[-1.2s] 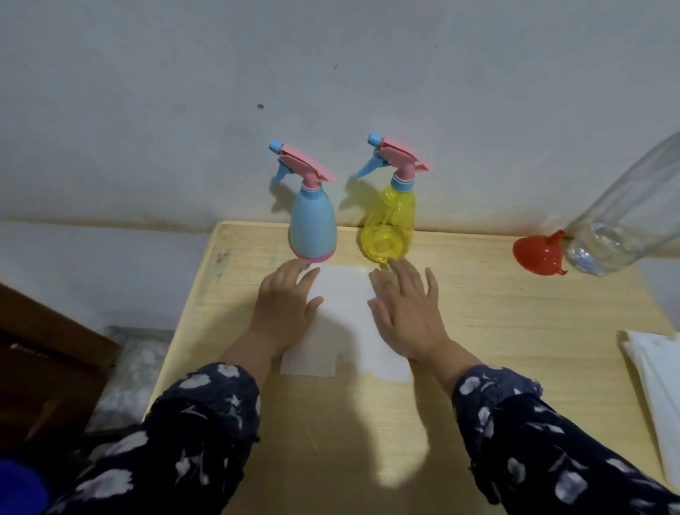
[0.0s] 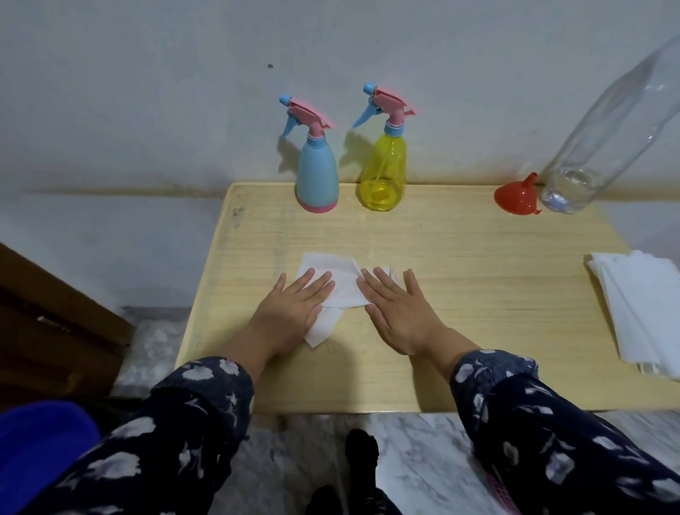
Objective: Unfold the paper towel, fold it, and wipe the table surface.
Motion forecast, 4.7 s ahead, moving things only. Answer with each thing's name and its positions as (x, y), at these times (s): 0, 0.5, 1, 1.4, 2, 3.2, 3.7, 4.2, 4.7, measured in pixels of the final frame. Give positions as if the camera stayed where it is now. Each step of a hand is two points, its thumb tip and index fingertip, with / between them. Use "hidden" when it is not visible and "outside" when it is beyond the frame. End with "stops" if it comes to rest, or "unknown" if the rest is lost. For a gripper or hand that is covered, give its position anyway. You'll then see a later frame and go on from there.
white paper towel: (343, 287) (340, 280) (345, 330) (345, 392) (380, 359) (415, 245) (446, 337) (461, 407) (503, 277)
left hand: (316, 306)/(324, 293) (336, 302)/(340, 270) (326, 357)/(323, 329) (326, 422)/(332, 373) (361, 384)/(362, 338) (407, 263)/(405, 237) (427, 358)/(430, 322) (440, 436)/(439, 386) (483, 297)/(476, 262)
right hand: (371, 303)/(361, 276) (371, 295)/(356, 272) (375, 349)/(360, 319) (372, 422)/(359, 382) (421, 384)/(401, 340) (439, 256)/(422, 237) (484, 363)/(453, 327) (508, 436)/(478, 396) (549, 298)/(519, 270)

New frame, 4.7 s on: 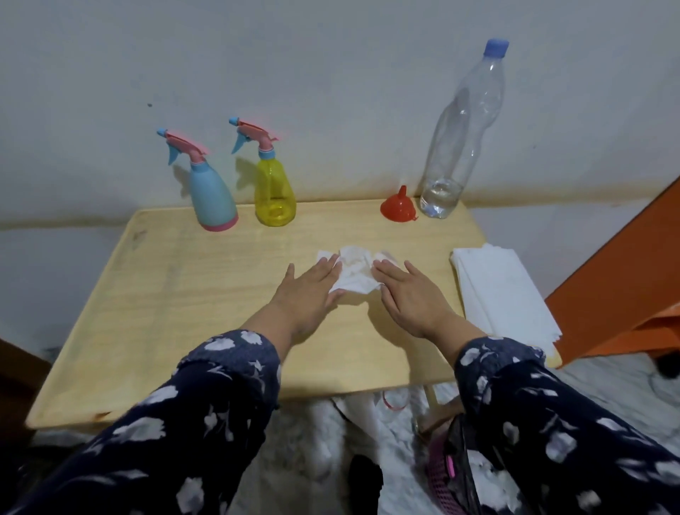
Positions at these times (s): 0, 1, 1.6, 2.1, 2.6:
white paper towel: (356, 270) (353, 223) (367, 299) (378, 385) (512, 404)
left hand: (339, 288)/(338, 260) (353, 234)/(348, 216) (360, 314)/(358, 287) (370, 407)/(367, 368) (496, 423)/(504, 384)
right hand: (383, 282)/(373, 264) (369, 234)/(358, 218) (387, 313)/(374, 290) (401, 402)/(388, 371) (542, 425)/(534, 410)

